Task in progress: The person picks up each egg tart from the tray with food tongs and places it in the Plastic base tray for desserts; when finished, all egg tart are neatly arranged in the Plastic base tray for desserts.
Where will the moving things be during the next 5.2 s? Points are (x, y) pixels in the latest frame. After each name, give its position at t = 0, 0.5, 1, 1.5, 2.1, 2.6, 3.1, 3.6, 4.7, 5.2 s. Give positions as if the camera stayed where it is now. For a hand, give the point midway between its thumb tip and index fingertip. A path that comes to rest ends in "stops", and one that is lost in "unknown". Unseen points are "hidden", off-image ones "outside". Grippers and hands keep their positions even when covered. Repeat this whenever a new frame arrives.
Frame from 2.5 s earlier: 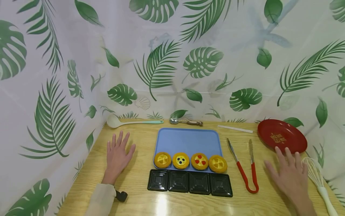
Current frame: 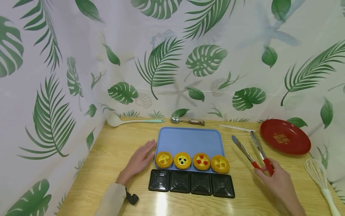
red-handled metal tongs: (258, 158) (260, 160) (261, 164) (249, 174) (247, 174) (246, 174) (244, 174) (243, 174) (243, 173) (250, 174)
left hand: (162, 144) (167, 134) stops
right hand: (258, 158) (261, 160) (260, 162) (251, 173) (250, 173) (249, 173) (247, 173) (248, 175) (248, 173) (254, 174)

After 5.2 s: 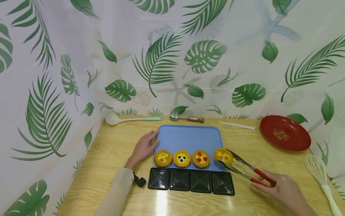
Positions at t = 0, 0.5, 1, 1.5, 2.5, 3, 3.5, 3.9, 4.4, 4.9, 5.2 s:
red-handled metal tongs: (250, 172) (254, 175) (254, 184) (256, 192) (255, 195) (255, 194) (254, 185) (245, 170) (237, 162) (231, 161) (228, 161)
egg tart with yellow topping: (223, 157) (226, 159) (224, 168) (225, 177) (224, 182) stops
right hand: (253, 172) (258, 175) (258, 181) (259, 187) (258, 189) (258, 189) (256, 182) (249, 169) (241, 162) (237, 161) (235, 161)

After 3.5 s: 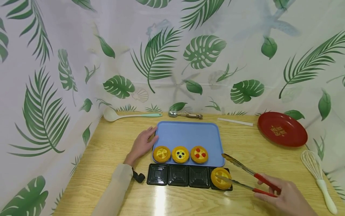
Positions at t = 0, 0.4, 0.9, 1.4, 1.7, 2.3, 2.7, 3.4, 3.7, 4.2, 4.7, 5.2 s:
red-handled metal tongs: (251, 181) (243, 166) (235, 158) (230, 157) (227, 157) (224, 158) (223, 158) (222, 159) (223, 160) (224, 159) (228, 162) (229, 169)
egg tart with red berries: (199, 155) (199, 155) (199, 155) (199, 155) (199, 155) (199, 155) (199, 155) (199, 155) (199, 155) (200, 153) (201, 156) (200, 165)
right hand: (253, 177) (247, 164) (239, 157) (235, 157) (233, 157) (230, 157) (229, 158) (230, 159) (229, 159) (230, 157) (234, 159) (236, 167)

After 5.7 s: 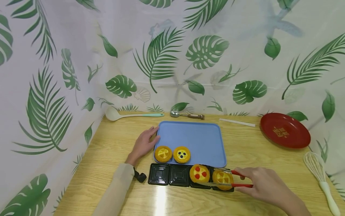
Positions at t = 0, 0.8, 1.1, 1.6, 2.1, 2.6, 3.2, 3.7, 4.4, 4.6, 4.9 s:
red-handled metal tongs: (227, 178) (228, 179) (228, 176) (228, 169) (223, 157) (215, 155) (207, 155) (205, 155) (206, 155) (207, 155) (208, 153)
right hand: (234, 176) (234, 177) (235, 174) (235, 167) (229, 156) (221, 153) (214, 153) (212, 153) (213, 153) (214, 153) (215, 151)

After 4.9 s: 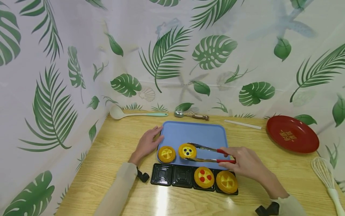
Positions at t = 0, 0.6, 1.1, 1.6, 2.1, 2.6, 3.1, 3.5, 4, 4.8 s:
red-handled metal tongs: (212, 155) (214, 157) (209, 171) (208, 174) (210, 174) (212, 166) (206, 159) (200, 157) (195, 154) (189, 153)
egg tart with blueberries: (188, 152) (187, 153) (181, 171) (181, 175) stops
right hand: (220, 153) (221, 155) (217, 167) (214, 170) (218, 169) (220, 164) (214, 160) (209, 156) (203, 153) (200, 152)

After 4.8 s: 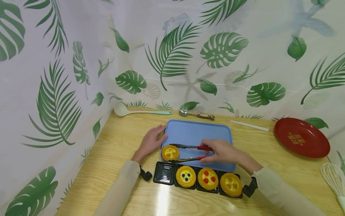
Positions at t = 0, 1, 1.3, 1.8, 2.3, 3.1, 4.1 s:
red-handled metal tongs: (193, 153) (194, 153) (195, 152) (189, 158) (186, 163) (195, 157) (239, 169)
egg tart with yellow topping: (170, 153) (172, 152) (171, 151) (165, 161) (163, 169) stops
right hand: (205, 153) (206, 152) (207, 152) (201, 156) (198, 159) (207, 157) (243, 171)

